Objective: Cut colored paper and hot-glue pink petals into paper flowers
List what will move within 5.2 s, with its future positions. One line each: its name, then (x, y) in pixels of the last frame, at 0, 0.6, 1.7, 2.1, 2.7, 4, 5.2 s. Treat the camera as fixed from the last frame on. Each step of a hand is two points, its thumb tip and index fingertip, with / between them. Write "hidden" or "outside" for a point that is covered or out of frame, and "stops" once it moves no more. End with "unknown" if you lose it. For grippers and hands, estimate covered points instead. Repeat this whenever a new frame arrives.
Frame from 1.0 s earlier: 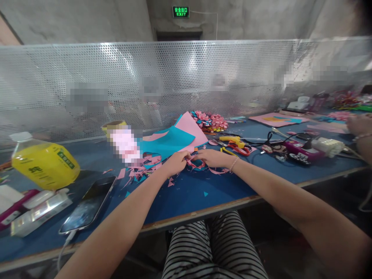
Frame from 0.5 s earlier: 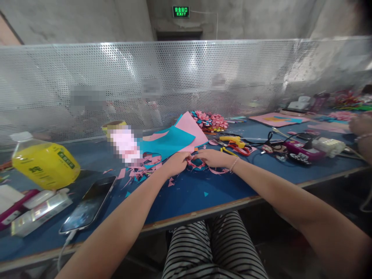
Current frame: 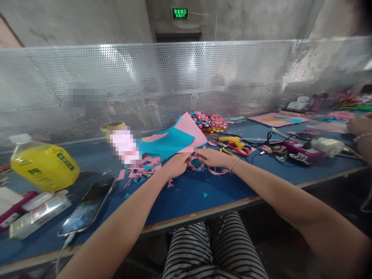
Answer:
left hand: (183, 163)/(192, 162) (180, 161)/(187, 158) (180, 161)/(189, 162) (182, 163)/(189, 166) (192, 167)/(188, 166) (192, 166)/(189, 164) (193, 168)/(188, 169)
right hand: (201, 159)/(196, 159) (191, 158)/(191, 161) (194, 162)/(191, 162) (197, 162)/(190, 164) (206, 155)/(198, 159) (208, 160)/(203, 165) (213, 163)/(204, 170)

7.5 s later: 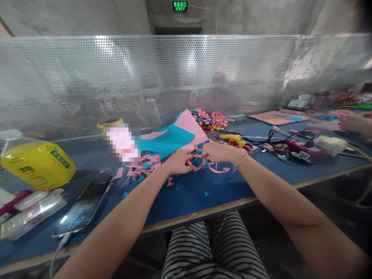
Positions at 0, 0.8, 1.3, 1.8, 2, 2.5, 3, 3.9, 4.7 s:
pink paper flower with teal center: (197, 162) (197, 162) (197, 161) (197, 162) (197, 162) (197, 162) (193, 148) (191, 147) (175, 135)
left hand: (193, 167)/(199, 158) (195, 168)/(198, 158) (198, 167)/(198, 159) (193, 167)/(199, 158) (192, 167)/(200, 158) (186, 160)/(187, 156) (190, 150)/(186, 145) (186, 145)/(181, 145) (170, 140)/(167, 140)

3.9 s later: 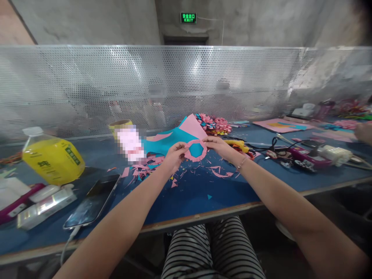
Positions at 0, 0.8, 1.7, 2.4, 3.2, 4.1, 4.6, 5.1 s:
pink paper flower with teal center: (196, 150) (181, 138) (182, 139) (191, 144) (195, 146) (197, 148) (195, 149) (189, 143)
left hand: (191, 148)/(186, 147) (176, 143)/(173, 143) (178, 143)/(177, 142) (188, 146)/(182, 146) (192, 148)/(189, 147) (191, 149)/(191, 148) (191, 148)/(192, 149) (187, 143)/(181, 145)
right hand: (203, 144)/(203, 146) (198, 152)/(196, 143) (206, 149)/(203, 151) (200, 143)/(199, 138) (202, 146)/(201, 141) (202, 144)/(203, 143) (199, 147)/(199, 143) (195, 148)/(199, 151)

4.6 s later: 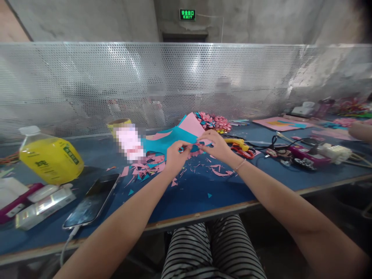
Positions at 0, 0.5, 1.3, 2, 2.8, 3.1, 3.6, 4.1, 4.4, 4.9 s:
pink paper flower with teal center: (195, 148) (189, 141) (192, 148) (191, 148) (192, 155) (194, 156) (195, 152) (196, 150) stops
left hand: (191, 146)/(192, 147) (187, 142)/(181, 144) (188, 141)/(185, 141) (184, 139)/(185, 143) (190, 144)/(189, 147) (193, 145)/(191, 148) (192, 144)/(191, 148) (193, 145)/(191, 144) (193, 147)/(189, 145) (192, 145)/(188, 149)
right hand: (199, 146)/(199, 142) (195, 146)/(198, 150) (200, 147)/(202, 150) (200, 150)/(209, 151) (199, 154)/(210, 155) (199, 151)/(205, 154) (201, 146)/(205, 151) stops

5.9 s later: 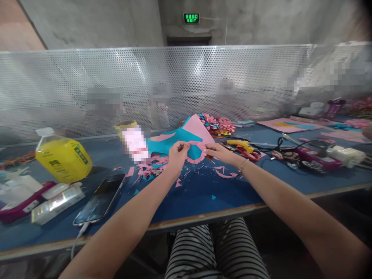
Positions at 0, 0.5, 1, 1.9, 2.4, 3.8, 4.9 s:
pink paper flower with teal center: (195, 152) (197, 154) (198, 157) (197, 149) (198, 143) (199, 143) (204, 141)
left hand: (191, 143)/(189, 147) (191, 149)/(190, 149) (197, 147)/(193, 151) (193, 145)/(186, 151) (200, 150)/(196, 150) (197, 146)/(194, 151) (197, 145)/(197, 148)
right hand: (202, 154)/(207, 156) (205, 155)/(209, 158) (202, 152)/(210, 155) (203, 151)/(207, 155) (203, 148)/(207, 152) (204, 151)/(208, 153) (209, 146)/(212, 148)

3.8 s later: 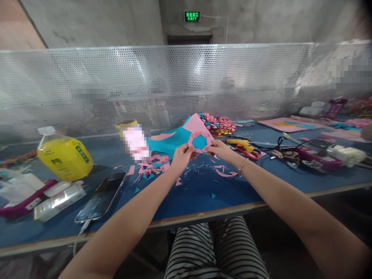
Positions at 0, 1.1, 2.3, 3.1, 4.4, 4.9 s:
pink paper flower with teal center: (199, 143) (204, 140) (201, 149) (198, 150) (195, 150) (195, 150)
right hand: (204, 150)/(208, 152) (209, 145)/(212, 147) (205, 143)/(207, 146) (203, 147)/(208, 150) (244, 149)/(249, 152) unknown

